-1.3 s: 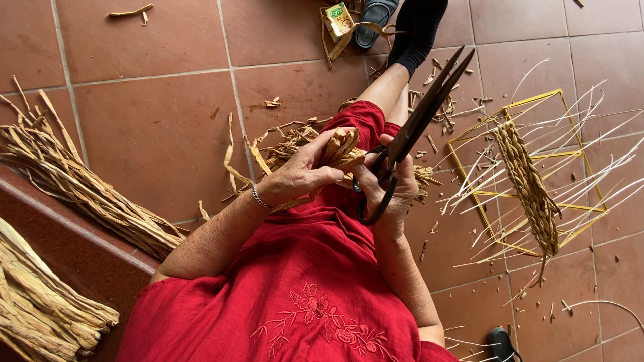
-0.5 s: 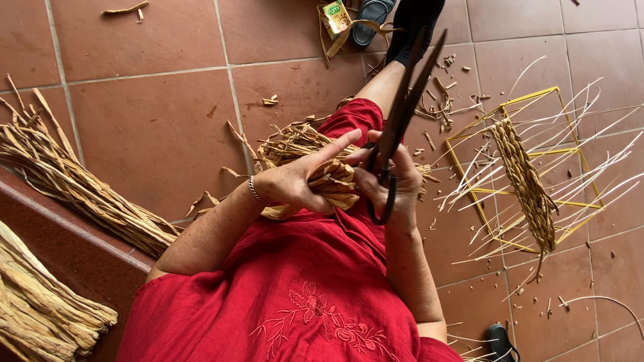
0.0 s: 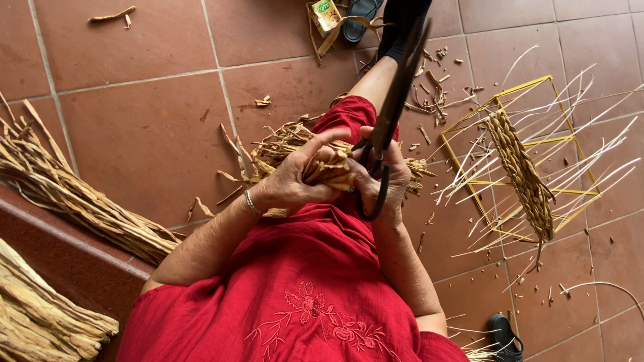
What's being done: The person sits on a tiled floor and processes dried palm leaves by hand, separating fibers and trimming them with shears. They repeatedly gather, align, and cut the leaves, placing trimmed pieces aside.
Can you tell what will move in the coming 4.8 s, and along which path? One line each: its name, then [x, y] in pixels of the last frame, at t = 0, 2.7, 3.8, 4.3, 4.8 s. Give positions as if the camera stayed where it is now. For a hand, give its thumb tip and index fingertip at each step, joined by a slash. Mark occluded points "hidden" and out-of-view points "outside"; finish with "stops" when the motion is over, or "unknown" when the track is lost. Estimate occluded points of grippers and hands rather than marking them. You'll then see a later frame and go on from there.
large black shears: [382, 136] [331, 107] [366, 119] [447, 190] [449, 250]
thick bundle of pale dried leaves: [330, 169] hidden outside hidden hidden
right hand: [348, 159]/[367, 129] [349, 112]/[320, 117] [383, 124]/[351, 124] [439, 204]/[432, 184] [442, 255]/[435, 243]

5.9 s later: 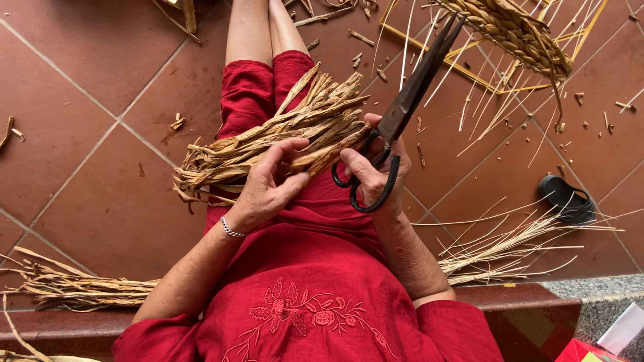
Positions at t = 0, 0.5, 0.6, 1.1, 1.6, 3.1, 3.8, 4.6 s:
large black shears: [390, 129] [355, 137] [342, 143] [341, 155] [423, 151] [354, 157] [397, 163] [359, 144]
small bunch of brown-tipped leaf strips: [327, 153] [306, 124] [301, 119] [301, 122] [309, 132] [312, 124] [315, 93] [306, 84]
left hand: [304, 176]/[307, 144] [305, 139]/[312, 132] [300, 134]/[307, 125] [301, 135]/[306, 135] [302, 136]/[296, 124] [325, 139]/[330, 132] [331, 103]/[322, 97] [323, 102]/[322, 100]
right hand: [347, 151]/[368, 118] [357, 163]/[343, 125] [359, 174]/[335, 132] [352, 176]/[334, 149] [437, 170]/[403, 149] [360, 183]/[341, 158] [407, 176]/[378, 156] [366, 161]/[345, 136]

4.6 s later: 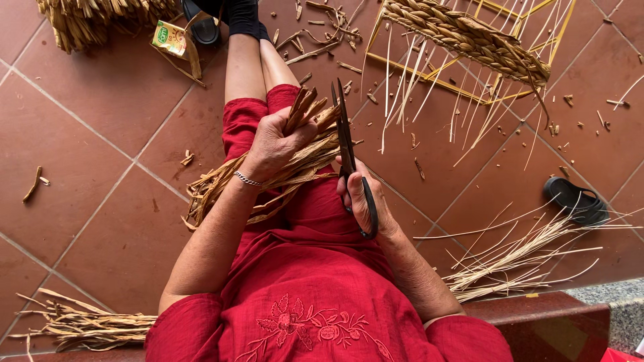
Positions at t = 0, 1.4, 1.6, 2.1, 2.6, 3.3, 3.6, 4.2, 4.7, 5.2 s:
large black shears: [348, 161] [379, 187] [375, 181] [368, 183] [338, 166] stops
small bunch of brown-tipped leaf strips: [298, 113] [284, 111] [228, 85] [193, 100] [264, 101] [224, 133] [241, 134] [232, 124] [269, 143] [250, 129]
left hand: [315, 127]/[313, 125] [283, 127]/[282, 120] [251, 101]/[250, 99] [210, 98]/[216, 104] [269, 113]/[269, 110] [248, 151]/[253, 144] [263, 149]/[267, 142] [253, 133]/[256, 124] [291, 154]/[287, 138] [276, 137]/[277, 132]
right hand: [358, 176]/[339, 156] [375, 198]/[390, 187] [372, 199]/[388, 180] [367, 196]/[379, 191] [343, 154]/[344, 157] [286, 131]/[271, 127] [304, 117]/[291, 110] [335, 104]/[326, 106] [342, 105]/[330, 101] [376, 149]/[376, 148]

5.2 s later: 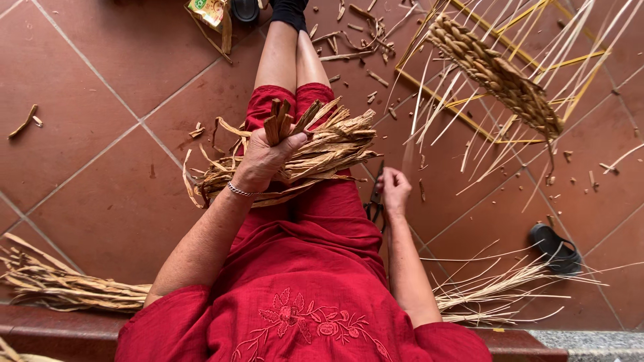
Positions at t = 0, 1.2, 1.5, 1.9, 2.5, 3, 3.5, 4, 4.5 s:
large black shears: [376, 193] [403, 201] [400, 202] [361, 184] [403, 212] [382, 206] [381, 209] [380, 212] [379, 215]
small bunch of brown-tipped leaf strips: [279, 124] [273, 121] [275, 117] [285, 124] [279, 114] [276, 105] [313, 122] hidden hidden
left hand: [302, 137]/[305, 133] [297, 138]/[298, 123] [302, 137]/[300, 119] [308, 144]/[308, 126] [299, 125]/[306, 116] [289, 114]/[300, 109] [326, 135]/[315, 119] [329, 167]/[324, 96] [302, 212]/[300, 131]
right hand: [385, 167]/[385, 166] [406, 218]/[387, 209] [418, 238]/[376, 205] [367, 207]/[343, 178] [388, 214]/[407, 204] [386, 209]/[385, 223] [347, 169]/[356, 152] [357, 138]/[356, 134] [387, 158]/[383, 163]

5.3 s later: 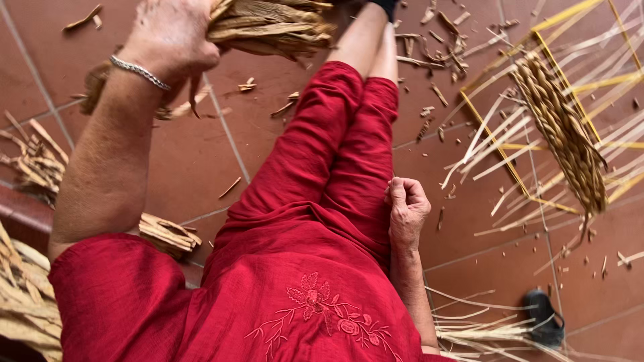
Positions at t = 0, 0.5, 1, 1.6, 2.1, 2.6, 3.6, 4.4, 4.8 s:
large bundle of tan dried leaves: [206, 35] [182, 122] [198, 144] stops
thin bunch of long dried leaf strips: hidden hidden hidden [260, 104] [314, 108] [312, 138] [298, 137] [300, 157] [295, 149]
left hand: [210, 45]/[207, 26] [221, 150]/[184, 91] [230, 103]/[219, 103] [254, 122]/[252, 112] [223, 146]/[227, 123] [245, 119]/[240, 122] [179, 206]/[172, 195] [260, 138]/[257, 126] [261, 127]/[261, 125]
right hand: [396, 180]/[393, 182] [322, 106]/[322, 112] [301, 80]/[295, 84] [271, 85]/[271, 84] [352, 20]/[330, 28] [348, 44]/[323, 55] [306, 77]/[297, 85] [310, 102]/[298, 100] [307, 98]/[299, 101]

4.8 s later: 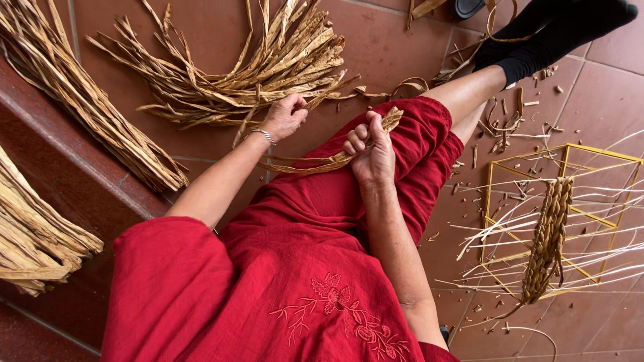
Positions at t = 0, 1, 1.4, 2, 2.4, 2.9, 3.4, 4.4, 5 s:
thin bunch of long dried leaf strips: [342, 158] [334, 132] [329, 142] [337, 151] [334, 153] [335, 153] [338, 152] [352, 137] [365, 209]
left hand: [310, 108]/[309, 105] [315, 134]/[324, 132] [266, 166]/[255, 168] [273, 102]/[276, 84] [304, 126]/[293, 114] [281, 108]/[284, 97] [290, 88]/[294, 80] [289, 117]/[287, 98] [316, 92]/[315, 98]
right hand: [381, 118]/[371, 116] [361, 107]/[358, 101] [381, 108]/[373, 106] [369, 110]/[363, 104] [368, 111]/[361, 106] [368, 112]/[361, 106] [369, 112]/[362, 107] [385, 94]/[386, 95] [430, 165]/[421, 162]

